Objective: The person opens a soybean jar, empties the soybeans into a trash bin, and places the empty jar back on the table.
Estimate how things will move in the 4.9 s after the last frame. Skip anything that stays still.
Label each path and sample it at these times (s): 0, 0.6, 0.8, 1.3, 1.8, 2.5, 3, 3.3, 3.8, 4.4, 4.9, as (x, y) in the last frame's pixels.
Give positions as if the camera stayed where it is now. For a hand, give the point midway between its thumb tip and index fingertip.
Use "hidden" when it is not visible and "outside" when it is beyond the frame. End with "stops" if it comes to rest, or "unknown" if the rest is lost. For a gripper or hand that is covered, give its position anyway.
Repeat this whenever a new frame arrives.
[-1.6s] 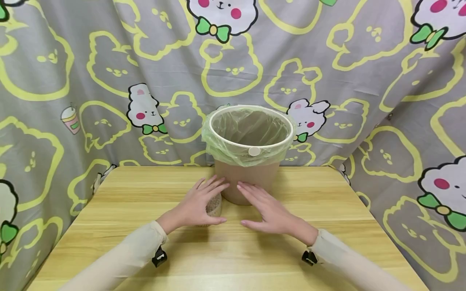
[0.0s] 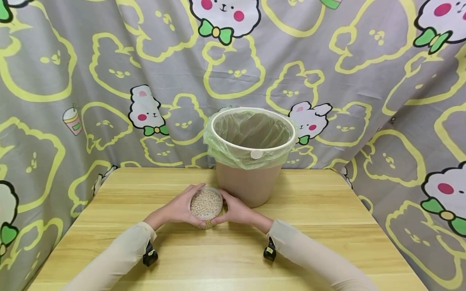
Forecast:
clear plastic jar: (207, 209) (206, 209) (206, 209) (211, 196) (227, 192) (232, 198) stops
clear round jar lid: (206, 204) (205, 203) (205, 204) (211, 190) (227, 189) (232, 193) (235, 191) (235, 191) (233, 195) (234, 193) (235, 192)
soybeans: (207, 206) (206, 206) (206, 206) (211, 194) (226, 191) (232, 195) (234, 193) (235, 193) (232, 199) (234, 195) (235, 195)
left hand: (204, 204) (201, 206) (202, 206) (208, 193) (223, 190) (235, 194) (237, 191) (238, 190) (241, 201) (243, 190) (242, 194)
right hand: (212, 208) (211, 209) (211, 209) (218, 195) (229, 193) (232, 196) stops

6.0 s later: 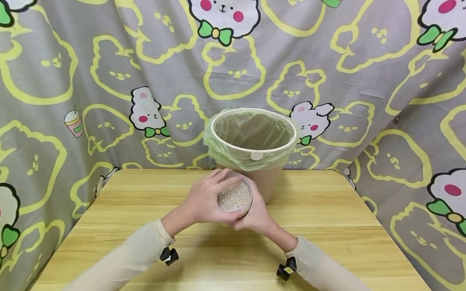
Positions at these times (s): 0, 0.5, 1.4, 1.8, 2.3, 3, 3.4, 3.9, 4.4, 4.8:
clear plastic jar: (234, 200) (232, 200) (232, 201) (233, 201) (234, 201) (233, 202) (236, 196) (261, 161) (291, 130) (302, 120)
clear round jar lid: (234, 195) (226, 180) (191, 175) (191, 188) (194, 197) stops
soybeans: (234, 197) (232, 198) (232, 196) (233, 197) (234, 197) (233, 197) (236, 191) (261, 157) (290, 128) (302, 118)
left hand: (242, 197) (234, 178) (197, 174) (194, 187) (200, 197) (201, 199) (201, 171) (224, 146) (238, 149) (237, 149)
right hand: (234, 199) (231, 198) (237, 201) (238, 201) (238, 201) (238, 201) (242, 196) (266, 159) (294, 128) (305, 116)

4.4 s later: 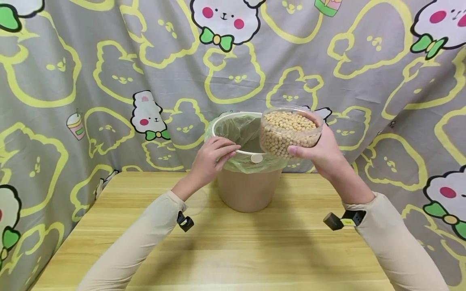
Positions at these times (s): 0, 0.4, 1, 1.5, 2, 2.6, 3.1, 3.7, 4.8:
clear plastic jar: (291, 133) (300, 123) (302, 115) (302, 110) (300, 110) (298, 110) stops
soybeans: (290, 131) (300, 121) (302, 115) (301, 111) (299, 112) (298, 113) (300, 115) (301, 117) (299, 120)
right hand: (293, 130) (304, 119) (306, 114) (308, 110) (307, 110) (307, 110) (308, 111) stops

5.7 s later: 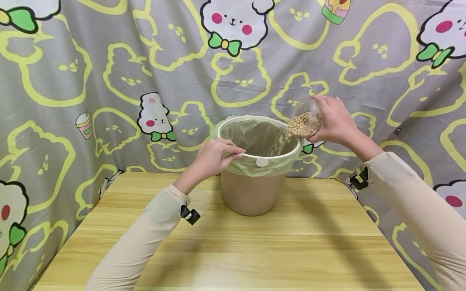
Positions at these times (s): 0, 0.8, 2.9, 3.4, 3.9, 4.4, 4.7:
clear plastic jar: (304, 118) (300, 118) (288, 122) (286, 126) (286, 126) (286, 125) (286, 122)
soybeans: (303, 125) (299, 127) (282, 141) hidden hidden hidden hidden
right hand: (312, 117) (309, 117) (292, 117) (290, 119) (289, 122) (289, 121) (292, 120)

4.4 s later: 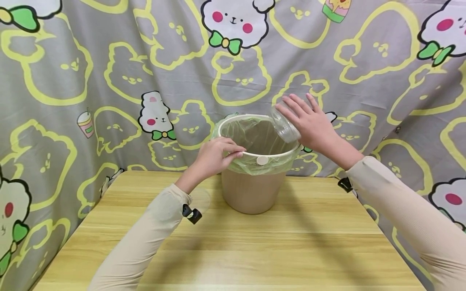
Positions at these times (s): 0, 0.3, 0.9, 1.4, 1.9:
clear plastic jar: (286, 124) (286, 121) (295, 133) (272, 191) (249, 219)
right hand: (290, 120) (292, 119) (300, 137) (276, 191) (254, 218)

